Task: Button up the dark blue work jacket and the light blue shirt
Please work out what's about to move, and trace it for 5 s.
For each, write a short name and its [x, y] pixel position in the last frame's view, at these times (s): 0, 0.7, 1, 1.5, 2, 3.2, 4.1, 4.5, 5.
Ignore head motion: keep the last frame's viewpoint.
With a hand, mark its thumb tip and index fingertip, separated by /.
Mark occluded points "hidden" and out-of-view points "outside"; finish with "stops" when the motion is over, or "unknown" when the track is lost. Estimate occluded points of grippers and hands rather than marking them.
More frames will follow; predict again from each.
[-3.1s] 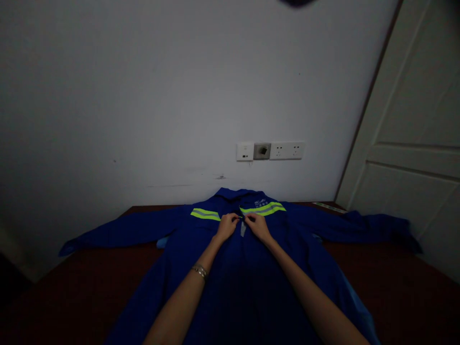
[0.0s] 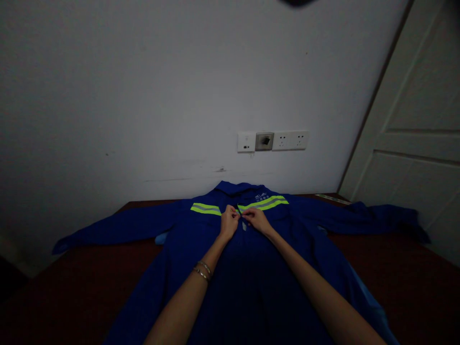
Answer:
right hand: [243, 216]/[241, 216] [243, 217]/[241, 218] [242, 217]/[241, 218] [243, 216]/[242, 217] [242, 216]/[242, 216] [244, 216]/[238, 205] [245, 213]/[245, 199] stops

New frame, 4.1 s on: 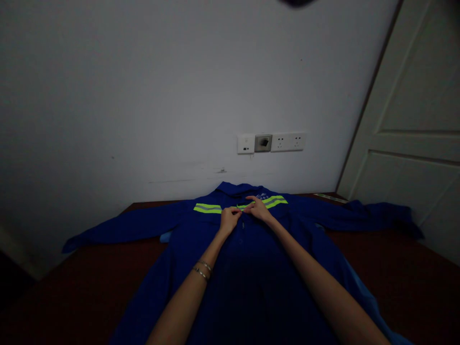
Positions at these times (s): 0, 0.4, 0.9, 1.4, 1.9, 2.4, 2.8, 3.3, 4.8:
left hand: [240, 213]/[242, 211] [245, 214]/[241, 212] [242, 214]/[241, 211] [242, 215]/[242, 213] [243, 215]/[242, 215] [240, 215]/[241, 214] [240, 215]/[240, 212] [232, 207]/[236, 205] [190, 226]/[197, 226]
right hand: [246, 212]/[245, 199] [246, 210]/[245, 199] [245, 209]/[246, 199] [245, 209]/[249, 201] [244, 209]/[249, 202] [244, 210]/[248, 203] [245, 211]/[241, 199] [249, 200]/[247, 192] [214, 225]/[211, 221]

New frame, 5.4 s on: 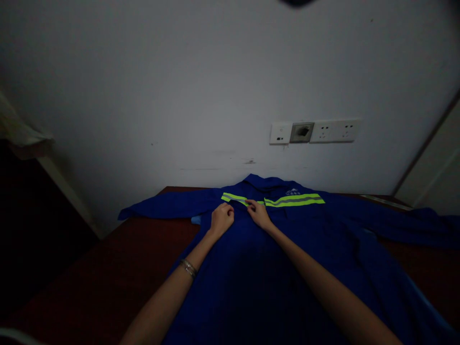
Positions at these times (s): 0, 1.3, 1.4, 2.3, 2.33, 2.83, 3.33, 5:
left hand: [230, 212]/[234, 212] [240, 208]/[241, 210] stops

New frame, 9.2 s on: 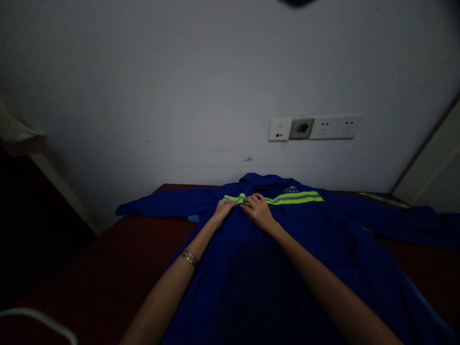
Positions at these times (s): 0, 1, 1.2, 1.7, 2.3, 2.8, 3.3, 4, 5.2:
left hand: [237, 204]/[239, 205] [233, 204]/[237, 205] [232, 206]/[236, 207] [230, 202]/[234, 205] [305, 214]/[302, 209] [300, 207]/[301, 206] [293, 202]/[296, 199] [296, 200]/[299, 199] [302, 199]/[304, 199]
right hand: [244, 207]/[241, 206] [259, 192]/[252, 189] [276, 183]/[269, 180] [316, 213]/[308, 213] [318, 218]/[310, 219] [318, 215]/[309, 215] [309, 212]/[306, 211] [309, 211]/[308, 213] [311, 204]/[309, 204]

